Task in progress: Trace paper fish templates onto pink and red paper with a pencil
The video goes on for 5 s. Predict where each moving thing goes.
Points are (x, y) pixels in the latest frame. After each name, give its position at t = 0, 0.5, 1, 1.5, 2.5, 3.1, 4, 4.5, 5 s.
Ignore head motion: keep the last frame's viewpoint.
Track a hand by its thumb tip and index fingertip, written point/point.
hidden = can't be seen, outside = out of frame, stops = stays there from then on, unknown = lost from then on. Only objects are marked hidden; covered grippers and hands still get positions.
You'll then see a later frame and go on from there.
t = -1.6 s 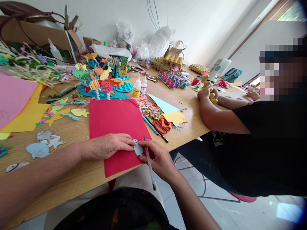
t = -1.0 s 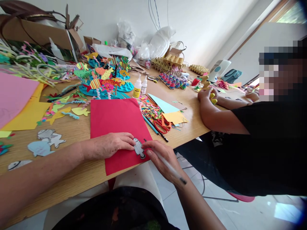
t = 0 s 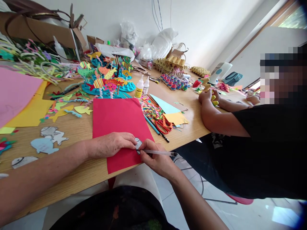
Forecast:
gray pen with black tip: (157, 152) (159, 154) (162, 157) (159, 155) (163, 157) (167, 155) (170, 160) (175, 165) (173, 172)
blue-gray striped paper fish template: (138, 145) (139, 146) (139, 146) (139, 145) (139, 146) (140, 148) (133, 145) (70, 145) (27, 140)
left hand: (130, 145)/(139, 152) (131, 147)/(138, 153) (129, 146)/(138, 153) (131, 146)/(139, 152) (129, 146)/(137, 153) (131, 146)/(139, 153) (131, 139)/(130, 140) (78, 138)/(74, 141) (30, 127)/(41, 134)
right hand: (142, 152)/(140, 153) (143, 153)/(141, 155) (146, 156)/(144, 158) (142, 153)/(140, 154) (146, 157)/(144, 158) (149, 154)/(148, 157) (155, 148)/(152, 145) (158, 149)/(154, 146) (155, 154)/(152, 149)

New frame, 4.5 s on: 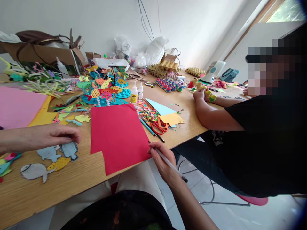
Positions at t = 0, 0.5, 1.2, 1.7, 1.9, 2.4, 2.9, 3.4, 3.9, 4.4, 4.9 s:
gray pen with black tip: (168, 163) (166, 169) (165, 164) (174, 164) (166, 162) (161, 162) (161, 164) (164, 163) (168, 166) (161, 169) (156, 169)
blue-gray striped paper fish template: (70, 150) (33, 148) (29, 171) (29, 171) (29, 171) (29, 171) (29, 171) hidden hidden hidden hidden
white paper fish template: (61, 145) (61, 145) (61, 145) (61, 145) (61, 145) (61, 145) (57, 145) (117, 139) (146, 145) stops
left hand: (77, 143)/(74, 147) (36, 136)/(46, 142) (34, 154)/(39, 158) unknown
right hand: (151, 149)/(148, 147) (148, 153)/(146, 149) (150, 148)/(148, 147) (161, 153)/(159, 149) (154, 155)/(151, 152) (149, 155)/(146, 152) (148, 155)/(145, 154) (149, 149)/(146, 143) (157, 151)/(153, 148) (154, 154)/(148, 151) (151, 153)/(147, 157)

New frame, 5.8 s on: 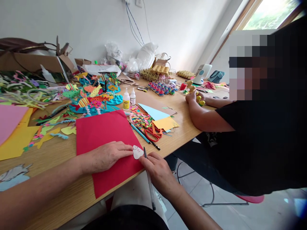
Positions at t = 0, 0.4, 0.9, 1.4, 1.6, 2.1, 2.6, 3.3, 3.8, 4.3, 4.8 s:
gray pen with black tip: (149, 178) (161, 174) (159, 173) (157, 173) (157, 173) (153, 171) (153, 170) (162, 159) (156, 146) (143, 143) (156, 154)
white paper fish template: (138, 152) (139, 154) (139, 153) (139, 154) (139, 155) (138, 154) (138, 154) (140, 144) (140, 154) stops
left hand: (123, 153)/(135, 155) (125, 154)/(135, 157) (123, 153)/(136, 156) (124, 153)/(137, 155) (125, 151)/(137, 153) (126, 151)/(137, 152) (131, 153)/(136, 150) (138, 142)/(140, 140) (128, 148)/(135, 147) (127, 156)/(140, 159) (128, 159)/(138, 159)
right hand: (144, 161)/(139, 165) (150, 158)/(146, 158) (147, 161)/(144, 160) (148, 160)/(144, 160) (148, 160)/(144, 161) (143, 161)/(139, 158) (143, 162)/(140, 157) (148, 149)/(151, 143) (141, 146)/(143, 141) (139, 146)/(137, 146) (146, 150)/(145, 146)

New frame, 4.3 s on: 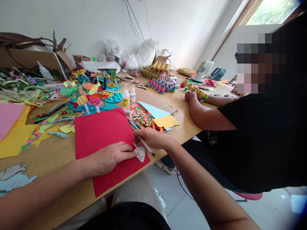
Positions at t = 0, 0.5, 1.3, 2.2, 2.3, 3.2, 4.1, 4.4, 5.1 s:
gray pen with black tip: (143, 141) (156, 153) (153, 166) (151, 166) (151, 166) (157, 165) (152, 168) stops
left hand: (127, 155)/(140, 158) (128, 157)/(138, 158) (128, 147)/(139, 151) (124, 145)/(136, 147) (122, 144)/(135, 144) (129, 151)/(141, 155) (128, 148)/(139, 152) (127, 147)/(139, 152) (127, 152)/(139, 155)
right hand: (139, 145)/(137, 144) (146, 149)/(145, 145) (145, 160)/(142, 158) (147, 156)/(141, 158) (146, 156)/(140, 157) (148, 156)/(145, 155) (144, 160)/(142, 157) stops

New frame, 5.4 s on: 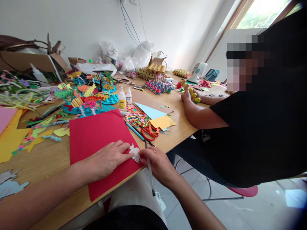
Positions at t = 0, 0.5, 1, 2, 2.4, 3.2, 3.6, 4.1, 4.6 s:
gray pen with black tip: (149, 168) (148, 143) (147, 144) (144, 143) (143, 142) (144, 141) (144, 141) stops
right hand: (141, 158)/(138, 157) (138, 147)/(135, 149) (136, 150)/(135, 150) (134, 149)/(133, 149) (133, 147)/(132, 148) (133, 145)/(132, 146) (133, 146)/(133, 147) (136, 146)/(135, 146) (136, 145)/(136, 146)

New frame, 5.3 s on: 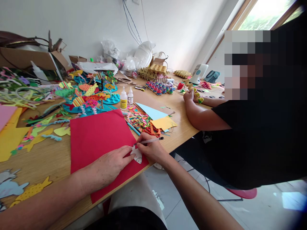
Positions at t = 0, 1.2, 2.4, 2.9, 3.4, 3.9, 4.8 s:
gray pen with black tip: (149, 141) (152, 145) (151, 144) (152, 144) (154, 144) (155, 145) (159, 155)
right hand: (138, 145)/(138, 145) (140, 150)/(139, 151) (140, 147)/(140, 147) (141, 149)/(140, 149) (142, 148)/(141, 149) (144, 148)/(144, 149) (147, 156)/(147, 158)

